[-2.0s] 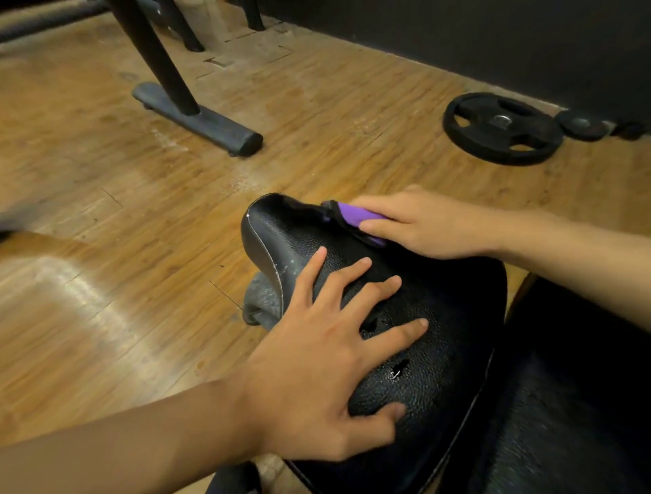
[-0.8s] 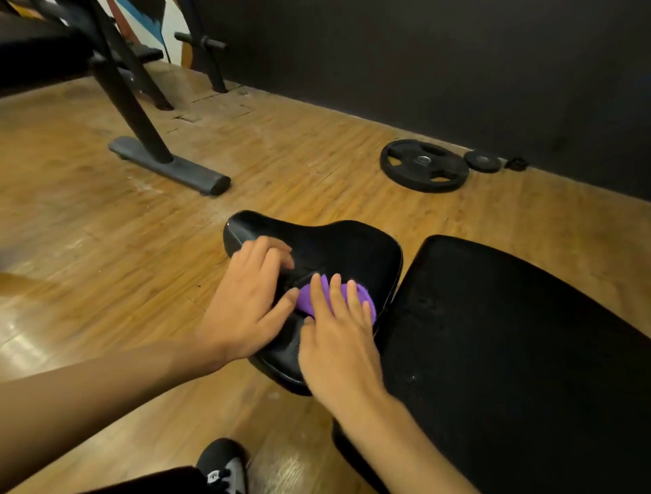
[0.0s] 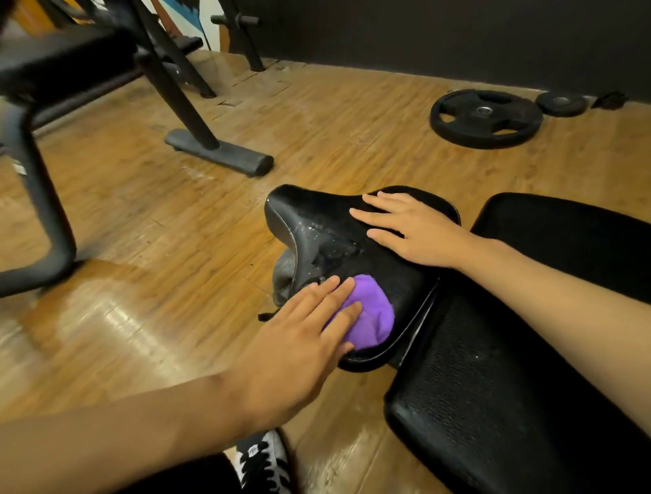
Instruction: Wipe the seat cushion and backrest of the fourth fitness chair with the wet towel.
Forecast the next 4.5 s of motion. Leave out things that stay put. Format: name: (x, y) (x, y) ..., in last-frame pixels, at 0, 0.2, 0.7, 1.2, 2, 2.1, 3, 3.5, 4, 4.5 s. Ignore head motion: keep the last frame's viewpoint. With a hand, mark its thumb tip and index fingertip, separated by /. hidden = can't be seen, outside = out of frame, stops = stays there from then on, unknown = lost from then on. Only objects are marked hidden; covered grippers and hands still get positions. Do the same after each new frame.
purple and gray towel: (361, 311) (362, 287) (376, 304) (348, 230) (331, 255) (319, 226) (321, 268) (279, 183) (295, 274) (275, 220)
left hand: (347, 337)/(347, 305) (370, 304)/(351, 271) (373, 324)/(366, 291) (351, 232)/(336, 205) (335, 258)/(313, 239) (326, 230)/(300, 208) (322, 273)/(311, 251) (267, 176)/(276, 190) (290, 271)/(300, 253) (265, 222)/(267, 213)

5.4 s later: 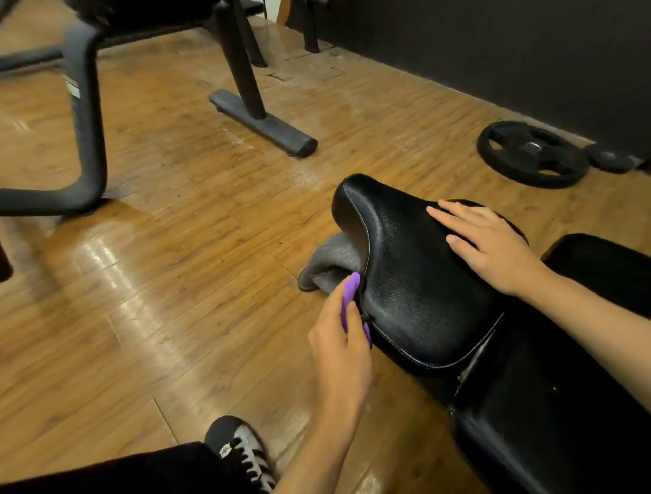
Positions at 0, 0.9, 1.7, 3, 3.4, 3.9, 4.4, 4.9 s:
purple and gray towel: (353, 301) (365, 214) (363, 248) (382, 339) (385, 315) (369, 251) (405, 187) (411, 265)
left hand: (350, 302)/(361, 273) (375, 225)/(355, 196) (360, 244)/(370, 247) (382, 342)/(362, 308) (392, 318)/(375, 284) (367, 251)/(367, 229) (399, 186)/(402, 185) (412, 233)/(422, 204)
right hand: (451, 234)/(431, 208) (451, 235)/(431, 207) (441, 238)/(433, 205) (442, 239)/(431, 206) (443, 239)/(432, 205) (443, 238)/(432, 205) (443, 240)/(432, 207) (482, 218)/(465, 195)

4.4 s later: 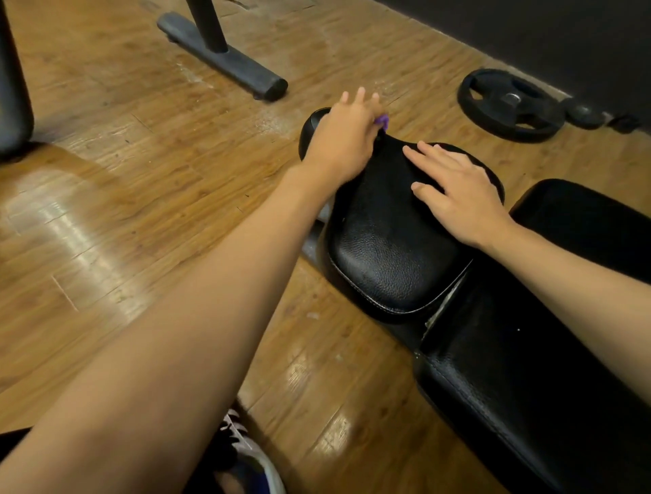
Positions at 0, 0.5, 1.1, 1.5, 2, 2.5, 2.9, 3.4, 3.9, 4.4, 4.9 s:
purple and gray towel: (379, 124) (382, 208) (375, 146) (368, 279) (356, 301) (385, 253) (376, 281) (505, 335) (467, 315) (476, 317) hidden
left hand: (373, 123)/(376, 123) (383, 170)/(396, 139) (359, 132)/(368, 134) (376, 182)/(382, 142) (374, 175)/(381, 139) (374, 176)/(380, 139) (377, 179)/(381, 141) (430, 281)/(452, 225) (426, 280)/(442, 226) (435, 227)/(429, 190) unknown
right hand: (417, 183)/(407, 149) (460, 157)/(443, 132) (363, 153)/(377, 126) (358, 293)/(360, 237) (362, 337)/(350, 270) (375, 269)/(389, 228) (367, 295)/(371, 250) (497, 346)/(501, 295) (458, 342)/(448, 285) (488, 344)/(468, 309) unknown

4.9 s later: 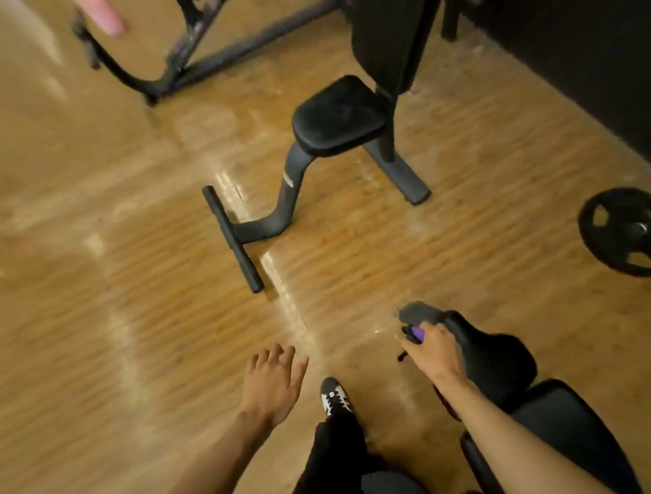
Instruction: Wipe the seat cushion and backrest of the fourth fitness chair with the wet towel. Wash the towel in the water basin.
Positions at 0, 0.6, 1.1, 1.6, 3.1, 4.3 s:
purple and gray towel: (416, 334) (294, 250) (183, 237) (92, 209) outside outside
left hand: (305, 356)/(295, 356) (135, 324)/(142, 336) (57, 325)/(69, 340) outside outside outside
right hand: (395, 336)/(414, 337) (280, 256)/(294, 266) (169, 244)/(189, 248) (80, 213)/(96, 217) outside outside

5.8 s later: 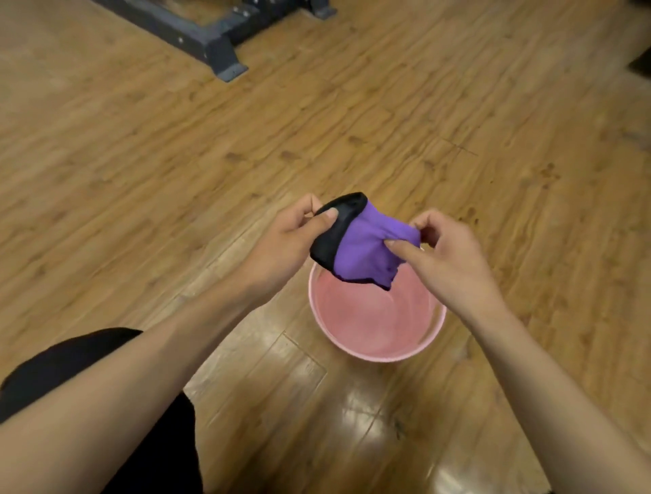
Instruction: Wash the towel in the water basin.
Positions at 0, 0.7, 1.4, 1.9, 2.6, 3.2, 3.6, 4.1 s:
purple and gray towel: (364, 242) (394, 274) (409, 240) (406, 275) (425, 211) (421, 240) (391, 259) (396, 252)
left hand: (335, 211)/(319, 228) (373, 239)/(364, 237) (340, 184)/(341, 195) (347, 251)/(343, 249) (337, 186)/(348, 186) (330, 205)/(365, 213) (403, 233)/(395, 239) (395, 223)/(395, 224)
right hand: (391, 243)/(409, 240) (441, 228)/(447, 241) (471, 217)/(461, 229) (464, 260)/(464, 264) (518, 217)/(503, 204) (502, 221)/(495, 215) (415, 242)/(413, 201) (417, 232)/(412, 236)

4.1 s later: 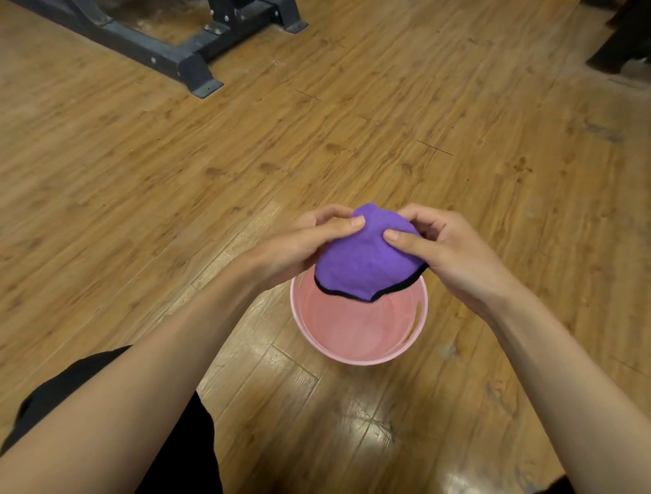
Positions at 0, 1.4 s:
purple and gray towel: (368, 254) (416, 298)
left hand: (364, 225)/(366, 227) (406, 293)/(394, 284)
right hand: (386, 233)/(382, 237) (429, 290)/(431, 282)

